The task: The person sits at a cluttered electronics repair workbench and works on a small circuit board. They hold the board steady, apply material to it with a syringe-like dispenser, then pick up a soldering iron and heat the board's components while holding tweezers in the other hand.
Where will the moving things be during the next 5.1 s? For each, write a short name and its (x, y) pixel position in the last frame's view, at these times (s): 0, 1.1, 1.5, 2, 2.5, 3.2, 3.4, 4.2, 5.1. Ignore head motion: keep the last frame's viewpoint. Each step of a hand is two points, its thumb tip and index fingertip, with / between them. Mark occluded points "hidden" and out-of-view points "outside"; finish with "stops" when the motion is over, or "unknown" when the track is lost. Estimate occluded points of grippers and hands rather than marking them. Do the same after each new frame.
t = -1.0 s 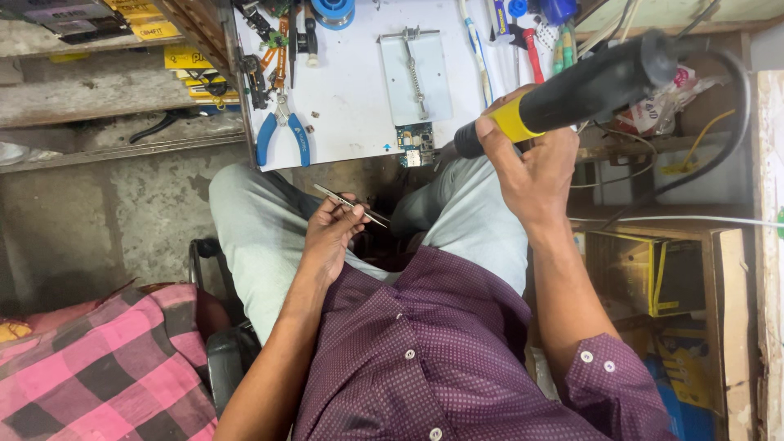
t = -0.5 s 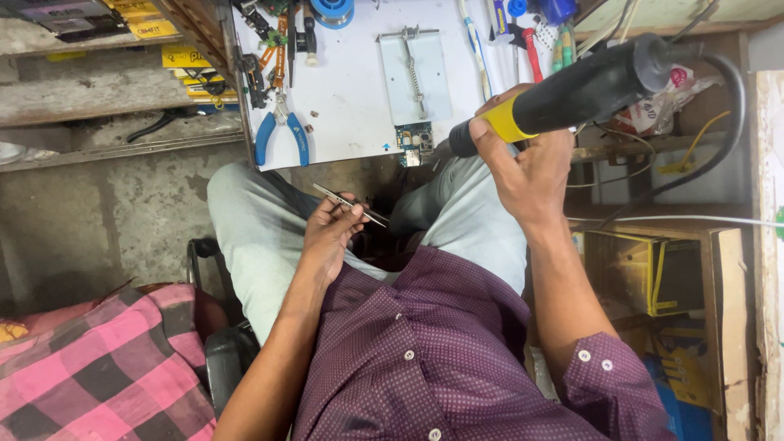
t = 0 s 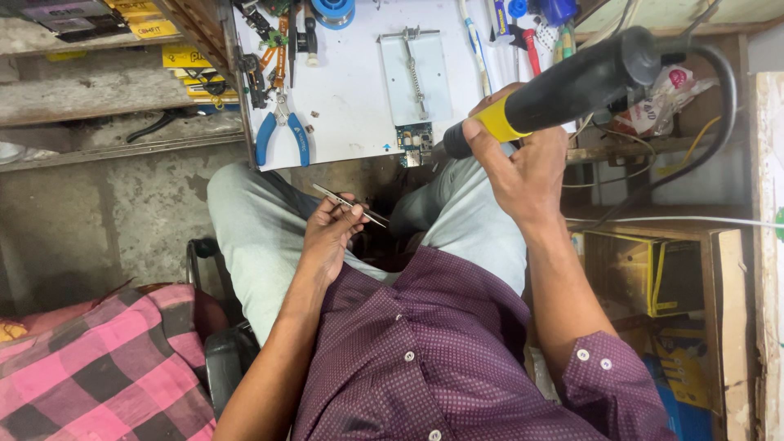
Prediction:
black and yellow hot air gun: (543, 100) (532, 95) (532, 90) (531, 88) (533, 86) (543, 87) (546, 88) (545, 100) (545, 102)

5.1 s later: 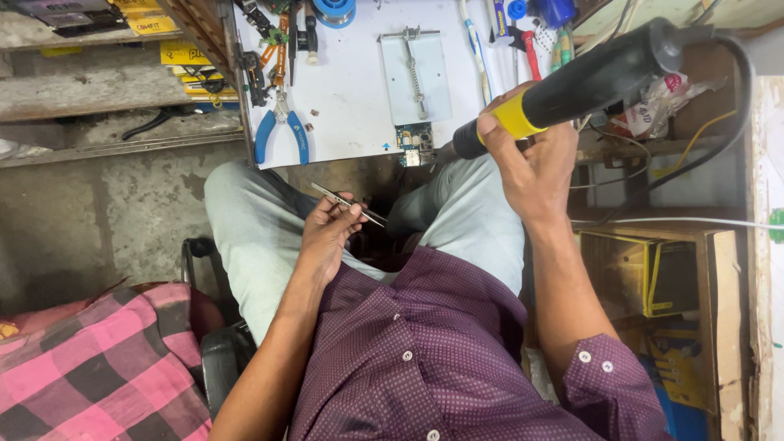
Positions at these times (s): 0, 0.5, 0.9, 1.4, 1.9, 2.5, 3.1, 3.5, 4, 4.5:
black and yellow hot air gun: (556, 97) (556, 99) (555, 95) (551, 93) (550, 84) (545, 85) (545, 87) (551, 89) (555, 89) (557, 96)
right hand: (485, 119)/(492, 114) (484, 120)/(490, 115) (480, 119)/(487, 114) (481, 116)/(488, 109) (478, 111)/(484, 104) (476, 109)/(483, 99) (473, 110)/(482, 101) (482, 111)/(489, 104) (484, 111)/(493, 105) (485, 119)/(492, 111)

